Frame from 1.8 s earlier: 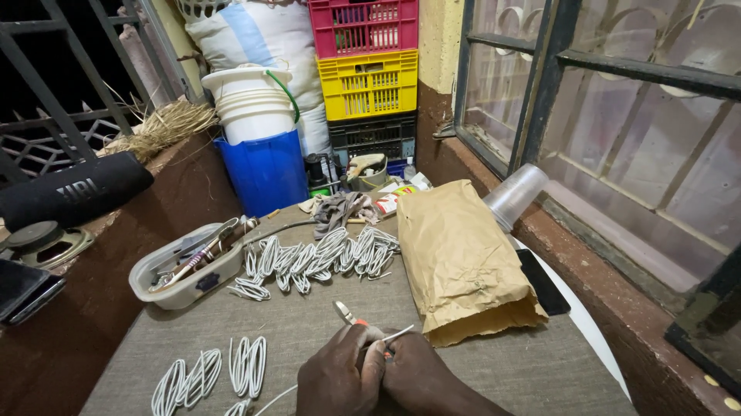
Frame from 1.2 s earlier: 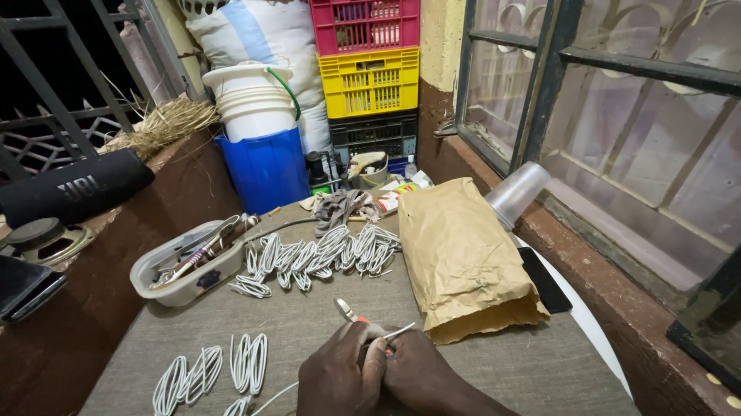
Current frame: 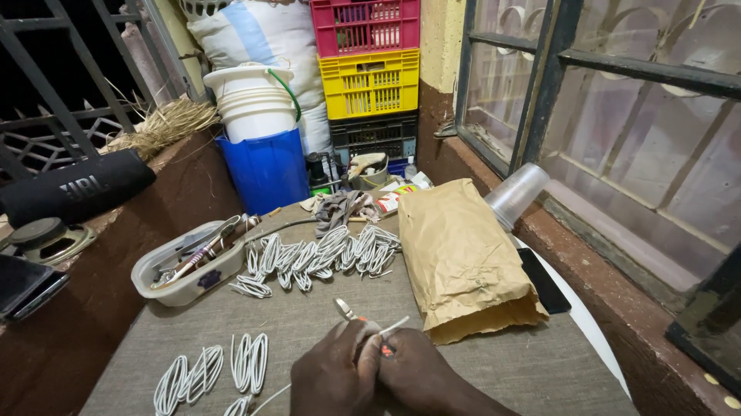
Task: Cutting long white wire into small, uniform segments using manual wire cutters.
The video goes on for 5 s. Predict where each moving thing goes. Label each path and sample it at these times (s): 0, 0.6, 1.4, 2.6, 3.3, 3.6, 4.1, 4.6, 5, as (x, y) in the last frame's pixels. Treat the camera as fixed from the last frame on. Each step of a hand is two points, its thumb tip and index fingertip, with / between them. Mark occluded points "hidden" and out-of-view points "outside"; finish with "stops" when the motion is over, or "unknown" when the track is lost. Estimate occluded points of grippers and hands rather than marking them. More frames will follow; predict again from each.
orange-handled wire cutters: (361, 322) (360, 336) (361, 339) (368, 334) (380, 340) (375, 338) (371, 338) (369, 325) (370, 342)
long white wire with coiled end: (381, 333) (314, 312) (332, 317) (335, 313) (317, 316) (335, 317) (342, 322) (332, 313) (336, 322)
left hand: (376, 339)/(373, 327) (314, 323)/(306, 319) (333, 327)/(327, 323) (328, 325)/(333, 314) (321, 321)/(320, 319) (335, 334)/(328, 315) (342, 337)/(337, 337) (327, 327)/(327, 313) (335, 331)/(340, 318)
right hand: (378, 353)/(384, 372) (349, 357)/(344, 358) (353, 360)/(348, 368) (349, 352)/(357, 367) (383, 368)/(363, 344) (369, 364)/(373, 362) (350, 352)/(362, 370) (349, 342)/(342, 323) (350, 355)/(355, 392)

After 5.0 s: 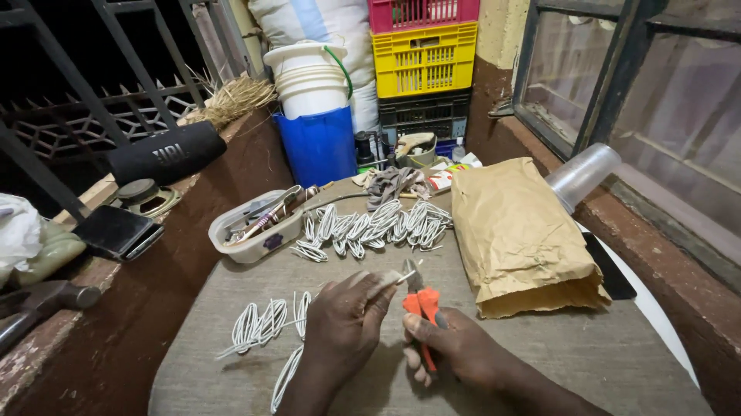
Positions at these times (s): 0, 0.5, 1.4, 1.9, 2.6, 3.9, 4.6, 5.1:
orange-handled wire cutters: (423, 306) (429, 308) (425, 310) (420, 309) (424, 304) (407, 310) (417, 304) (423, 295)
long white wire with coiled end: (393, 284) (387, 280) (396, 289) (392, 286) (389, 281) (366, 279) (387, 283) (384, 279)
left hand: (391, 292)/(397, 281) (382, 297)/(384, 273) (395, 302)/(389, 291) (386, 304)/(382, 286) (390, 293)/(386, 284) (367, 289)/(359, 301) (382, 302)/(384, 288) (378, 292)/(379, 275)
right hand: (404, 316)/(407, 351) (421, 332)/(435, 343) (413, 326)/(418, 338) (404, 325)/(405, 338) (401, 330)/(413, 340) (407, 327)/(439, 342) (403, 332)/(407, 285) (407, 313)/(428, 332)

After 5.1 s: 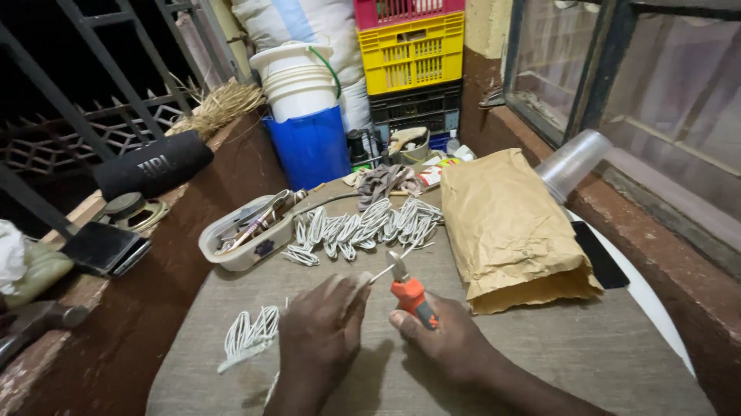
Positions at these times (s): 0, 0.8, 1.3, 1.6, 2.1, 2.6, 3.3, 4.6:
orange-handled wire cutters: (411, 296) (417, 296) (409, 312) (405, 312) (412, 297) (424, 287) (407, 311) (418, 303)
left hand: (365, 296)/(365, 278) (354, 293)/(349, 284) (370, 303)/(363, 303) (373, 307)/(367, 304) (368, 292)/(364, 281) (360, 290)/(353, 281) (373, 305)/(374, 302) (371, 298)/(383, 299)
right hand: (395, 315)/(417, 333) (404, 315)/(402, 299) (407, 342)/(400, 325) (401, 340)/(406, 338) (396, 316)/(414, 328) (422, 309)/(427, 314) (405, 341)/(406, 333) (408, 328)/(413, 329)

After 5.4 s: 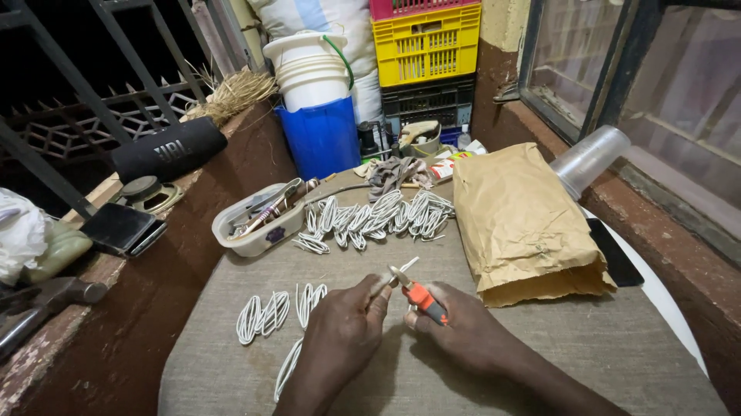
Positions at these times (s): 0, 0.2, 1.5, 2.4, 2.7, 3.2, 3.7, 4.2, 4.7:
orange-handled wire cutters: (420, 298) (417, 295) (424, 300) (425, 290) (416, 295) (432, 352) (432, 370) stops
long white wire with coiled end: (383, 287) (380, 283) (385, 276) (381, 285) (381, 278) (368, 284) (385, 308) (379, 287) (382, 288)
left hand: (387, 296)/(392, 293) (384, 289)/(378, 301) (385, 285)/(391, 294) (387, 289)/(384, 305) (385, 284)/(386, 293) (381, 289)/(383, 286) (403, 323)/(400, 278) (391, 282)/(399, 277) (393, 300)/(398, 321)
right hand: (409, 318)/(421, 320) (400, 311)/(410, 326) (414, 322)/(417, 311) (408, 305)/(410, 307) (398, 315)/(423, 332) (425, 370)/(438, 378) (418, 306)/(428, 310) (403, 312)/(406, 329) (423, 290)/(436, 307)

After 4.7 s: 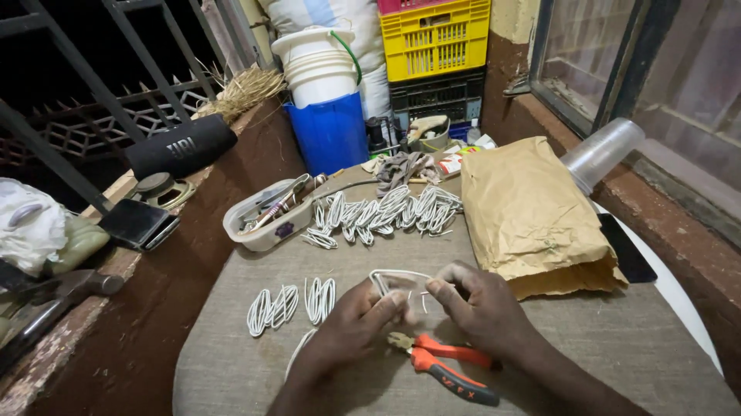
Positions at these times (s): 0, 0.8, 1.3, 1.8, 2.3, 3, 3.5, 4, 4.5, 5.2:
long white wire with coiled end: (389, 282) (426, 271) (443, 284) (451, 292) (398, 284) (365, 260) (363, 261) (366, 267) (353, 261) (386, 263)
left hand: (400, 294)/(405, 315) (421, 291)/(439, 262) (442, 302)/(461, 279) (444, 312)/(464, 284) (412, 291)/(404, 263) (357, 260)/(367, 252) (379, 262)/(373, 260) (374, 286)/(369, 256) (362, 267)/(364, 242) (390, 280)/(403, 259)
right hand: (430, 284)/(443, 302) (491, 229)/(488, 264) (493, 230)/(475, 258) (505, 228)/(477, 253) (486, 238)/(456, 243) (429, 310)/(410, 309) (426, 300)/(420, 307) (459, 264)/(451, 269) (440, 276)/(443, 287) (512, 228)/(485, 224)

